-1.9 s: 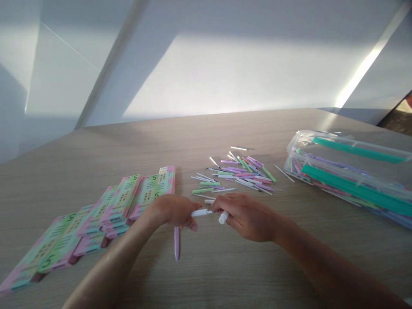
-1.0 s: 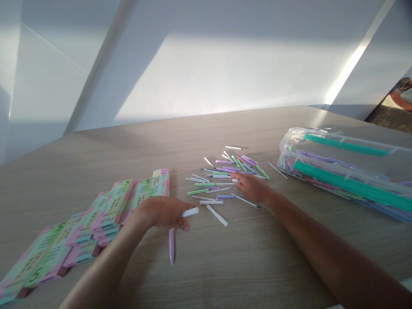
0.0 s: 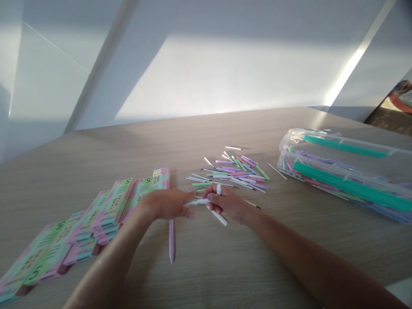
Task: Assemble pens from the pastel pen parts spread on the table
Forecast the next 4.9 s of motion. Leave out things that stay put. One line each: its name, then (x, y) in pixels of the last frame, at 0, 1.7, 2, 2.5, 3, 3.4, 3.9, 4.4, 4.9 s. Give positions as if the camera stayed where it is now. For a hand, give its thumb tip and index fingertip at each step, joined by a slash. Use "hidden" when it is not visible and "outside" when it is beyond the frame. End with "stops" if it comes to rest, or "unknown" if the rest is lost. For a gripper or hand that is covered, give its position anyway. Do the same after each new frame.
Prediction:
white pen barrel: (198, 203) (206, 204) (217, 179) (203, 202) (204, 204) (202, 205) (200, 207) (196, 205) (195, 205)
white pen end section: (219, 189) (224, 194) (235, 177) (222, 187) (218, 195) (222, 195) (220, 195) (223, 192) (224, 192)
left hand: (191, 217)/(198, 199) (201, 227)/(209, 204) (195, 226)/(201, 195) (200, 217)/(203, 188) (199, 221)/(210, 200) (196, 221)/(208, 201) (194, 221)/(204, 208) (192, 219)/(198, 211) (191, 218)/(196, 213)
right hand: (208, 196)/(207, 200) (211, 200)/(207, 199) (226, 183)/(225, 181) (214, 197)/(214, 195) (207, 205)/(209, 201) (214, 201)/(208, 199) (211, 203)/(210, 204) (215, 198)/(214, 198) (215, 198)/(214, 198)

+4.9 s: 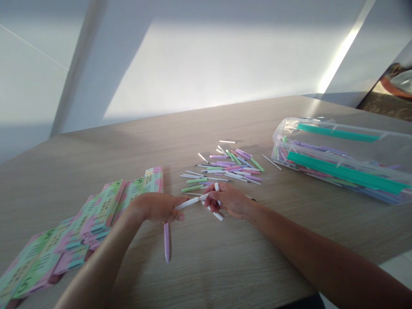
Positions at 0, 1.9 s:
white pen end section: (217, 187) (210, 197)
right hand: (208, 194)/(207, 194) (200, 207)/(198, 206)

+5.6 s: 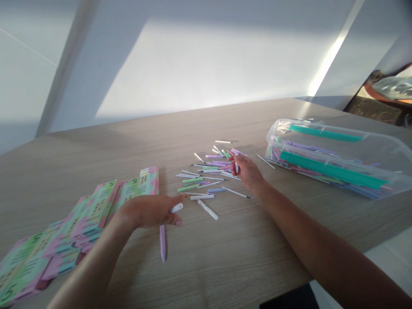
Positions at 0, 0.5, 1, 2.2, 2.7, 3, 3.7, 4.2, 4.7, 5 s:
white pen end section: (237, 168) (246, 158) (233, 170) (213, 191) (230, 172) (229, 176) (230, 179) (230, 179) (238, 169) (236, 166)
right hand: (235, 156)/(231, 160) (243, 160)/(240, 160) (232, 171)/(231, 171) (212, 198)/(213, 194) (227, 174)/(227, 172) (226, 178)/(228, 178) (227, 181)/(229, 181) (227, 180)/(228, 180) (234, 168)/(233, 169) (235, 166)/(229, 162)

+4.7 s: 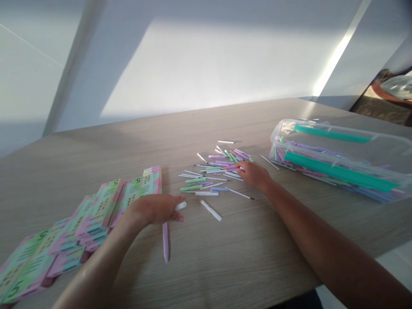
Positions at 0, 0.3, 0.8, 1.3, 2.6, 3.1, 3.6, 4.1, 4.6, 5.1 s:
white pen end section: (241, 169) (240, 166) (264, 153) (261, 159) (255, 162) (248, 167) (240, 171) (238, 172) (226, 183) (219, 189)
right hand: (237, 169)/(237, 169) (238, 167)/(232, 162) (259, 154)/(257, 153) (256, 160)/(256, 162) (251, 164)/(252, 166) (244, 169)/(245, 170) (239, 173)/(237, 171) (233, 173)/(234, 173) (223, 185)/(223, 186) (218, 195)/(218, 190)

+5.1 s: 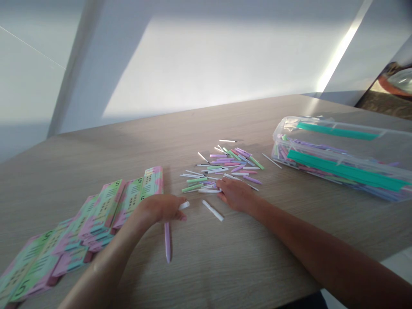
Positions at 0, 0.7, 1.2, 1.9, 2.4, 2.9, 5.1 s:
white pen end section: (220, 189) (220, 183) (237, 163) (238, 163) (237, 164) (235, 166) hidden
right hand: (220, 194)/(220, 190) (221, 186)/(217, 186) (235, 165)/(230, 164) (236, 166)/(231, 164) (236, 167)/(230, 165) (234, 168)/(228, 166) (259, 147)/(258, 159)

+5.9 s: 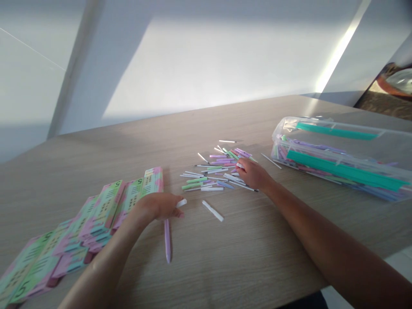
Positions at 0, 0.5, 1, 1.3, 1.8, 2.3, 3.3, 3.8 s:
white pen end section: (239, 165) (235, 176) (242, 162) (238, 167) (239, 169) (239, 166) (248, 161) (232, 176)
short white pen tube: hidden hidden (229, 160) (226, 169) hidden hidden hidden hidden
right hand: (238, 168)/(236, 169) (234, 179)/(235, 178) (235, 165)/(231, 167) (230, 171)/(227, 172) (237, 171)/(237, 169) (237, 168)/(236, 167) (245, 165)/(242, 167) (233, 179)/(233, 179)

